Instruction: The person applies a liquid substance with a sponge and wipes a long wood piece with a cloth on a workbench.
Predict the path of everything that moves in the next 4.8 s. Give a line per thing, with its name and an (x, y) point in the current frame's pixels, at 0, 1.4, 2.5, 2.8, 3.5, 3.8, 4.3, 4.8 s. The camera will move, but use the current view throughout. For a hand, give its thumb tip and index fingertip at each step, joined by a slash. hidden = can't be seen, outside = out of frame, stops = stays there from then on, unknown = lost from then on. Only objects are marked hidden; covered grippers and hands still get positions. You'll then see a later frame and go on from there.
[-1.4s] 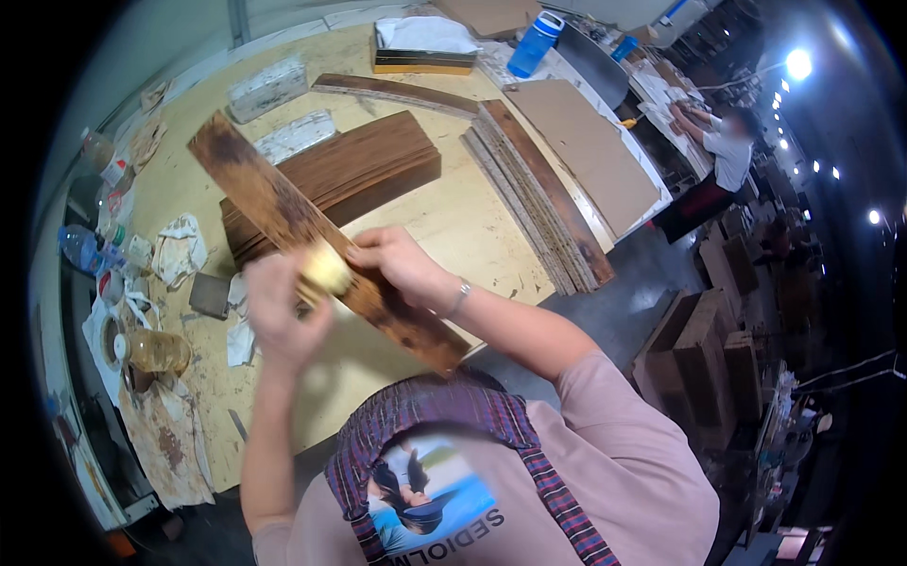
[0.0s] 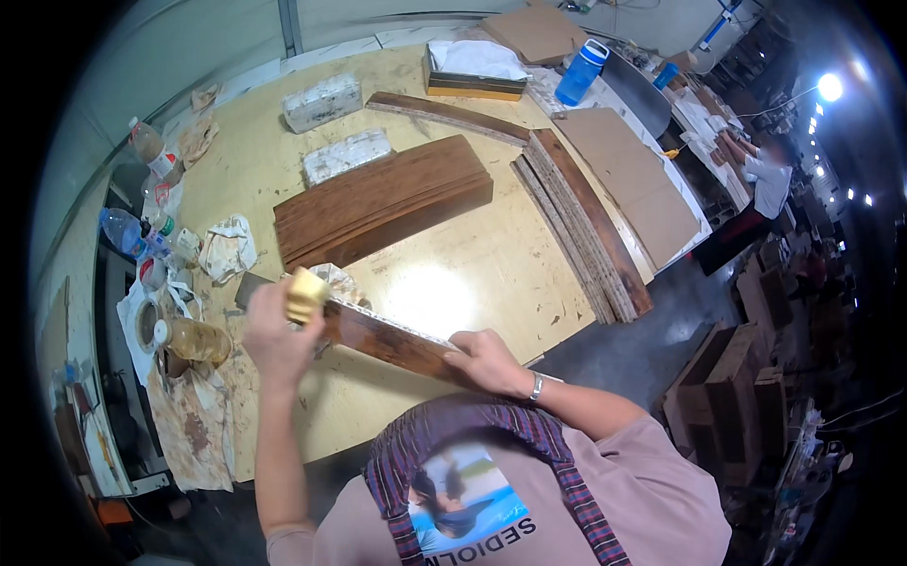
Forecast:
long stained wood plank: (397, 344) (404, 355) (442, 376) (465, 380) (462, 373) (440, 359) (419, 359) (429, 363)
yellow sponge: (305, 296) (266, 392) stops
left hand: (304, 307)/(283, 280) (323, 355)/(320, 336) (349, 374)/(347, 368) (277, 415)/(266, 410) (319, 433)/(313, 427) (327, 442)/(322, 432) (338, 449)/(327, 437) (338, 417)/(335, 413)
right hand: (446, 355)/(459, 356) (478, 366)/(490, 370) (478, 381)/(501, 381) (482, 379)/(507, 379) (477, 371)/(492, 368) (458, 356)/(463, 346) (440, 369)/(433, 338) (435, 370)/(431, 345)

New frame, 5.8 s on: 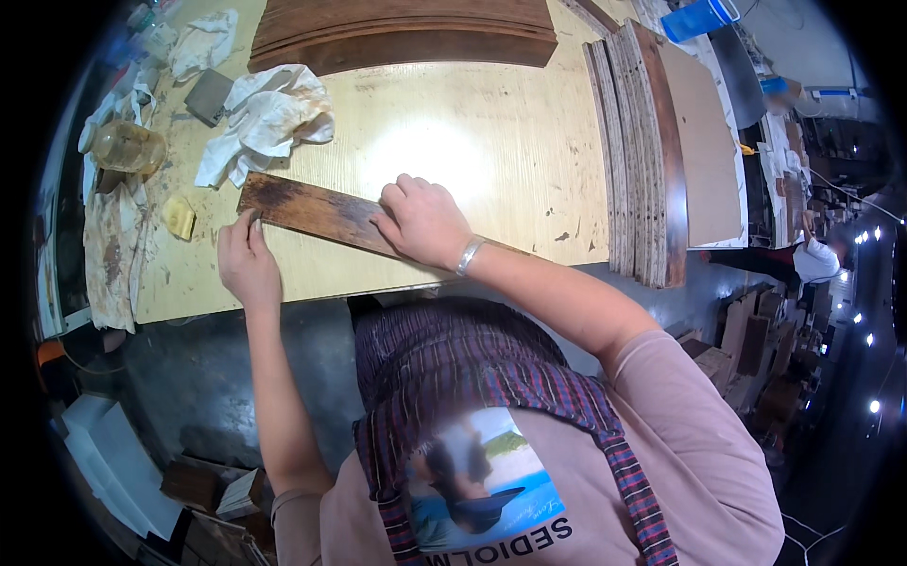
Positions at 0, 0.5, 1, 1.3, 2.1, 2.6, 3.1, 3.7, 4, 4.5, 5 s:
long stained wood plank: (383, 229) (383, 229) (383, 229) (381, 229) (382, 233) (390, 234) (416, 271) (388, 278) (392, 278) (397, 272) (389, 271)
yellow sponge: (179, 216) (179, 216) (179, 216) (179, 216) (179, 216) (179, 216) (177, 210) (309, 262) (259, 197) (214, 222) (114, 254)
thin metal blade: (255, 222) hidden hidden hidden hidden (217, 234) stops
left hand: (255, 224)/(254, 214) (264, 229)/(262, 221) (310, 238)/(312, 234) (311, 234)/(310, 232) (406, 285)/(413, 273) (197, 251)/(192, 239) (182, 210)/(165, 203) (316, 276)/(310, 224) (277, 216)/(268, 171) (213, 233)/(195, 208) (115, 259)/(105, 253)

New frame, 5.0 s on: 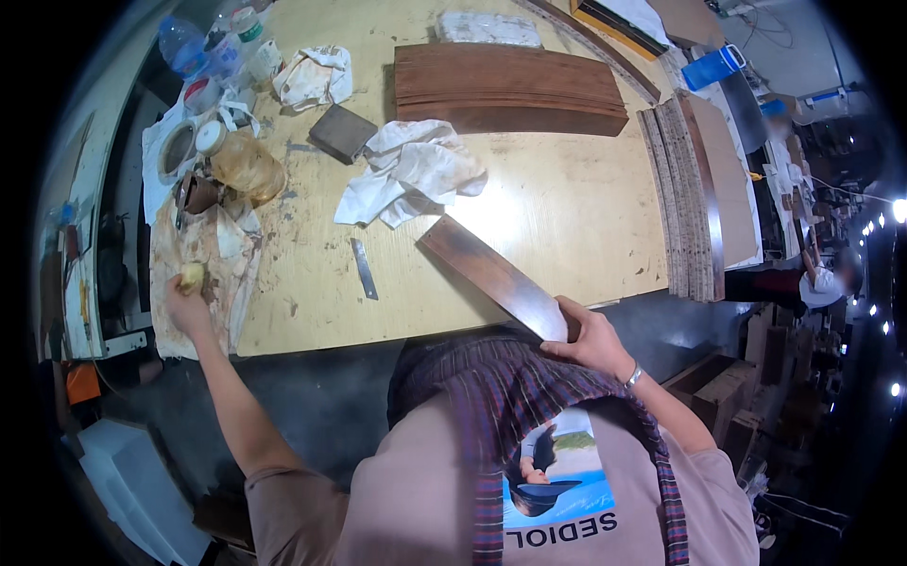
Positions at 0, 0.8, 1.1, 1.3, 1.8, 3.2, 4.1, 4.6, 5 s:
long stained wood plank: (530, 303) (533, 312) (526, 273) (531, 266) (541, 279) (575, 266) (596, 147) (631, 168) (608, 215)
yellow sponge: (191, 277) (176, 283) (283, 253) (351, 235) (495, 247) (548, 205) (628, 217) (307, 239) (273, 259)
left hand: (191, 282)/(177, 274) (183, 283)/(174, 279) (256, 268)/(277, 242) (335, 253)/(324, 227) (464, 266)/(455, 233) (503, 237)/(497, 200) (564, 239)/(585, 199) (311, 253)/(285, 239) (256, 248)/(234, 239)
right hand: (546, 347)/(557, 301) (546, 352)/(558, 310) (552, 328)/(562, 290) (559, 306)/(558, 283) (571, 315)/(570, 290) (596, 302)/(600, 278) (612, 130)/(608, 121) (643, 155)/(640, 144) (620, 227)/(617, 216)

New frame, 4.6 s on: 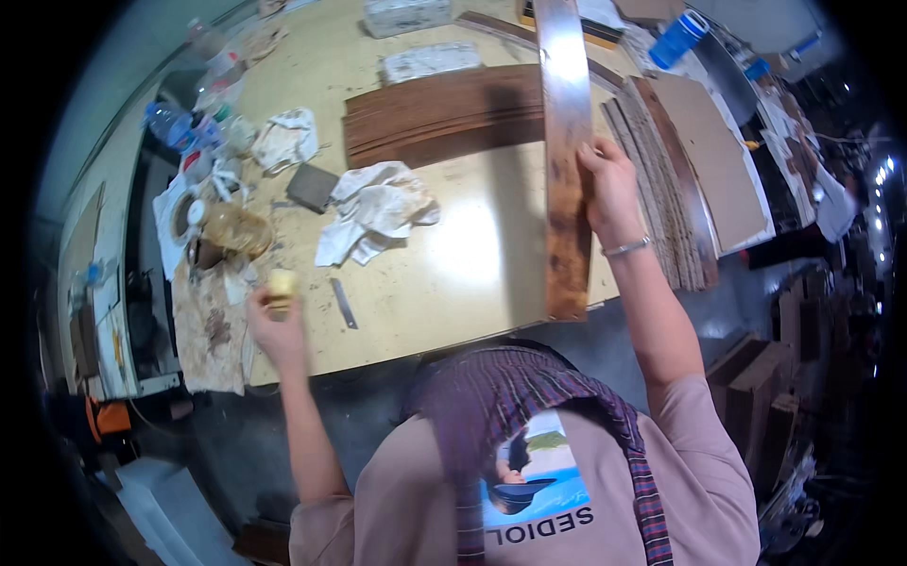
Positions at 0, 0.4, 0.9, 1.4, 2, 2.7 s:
long stained wood plank: (568, 163) (554, 216) (557, 262) (539, 272) (545, 238) (552, 300)
yellow sponge: (281, 290) (260, 309) (239, 330) stops
large stained white cloth: (376, 211) (376, 211) (412, 195) (465, 154) (533, 265) (476, 267)
left hand: (296, 300)/(273, 292) (256, 301)/(237, 296) (418, 222)/(411, 200) (439, 181)/(448, 163) (523, 257)/(526, 246) (461, 232)/(468, 220)
right hand: (576, 147)/(574, 136) (568, 226)/(564, 216) (569, 267)/(567, 271) (560, 274)/(557, 275) (570, 262)/(571, 257) (573, 326)/(560, 323)

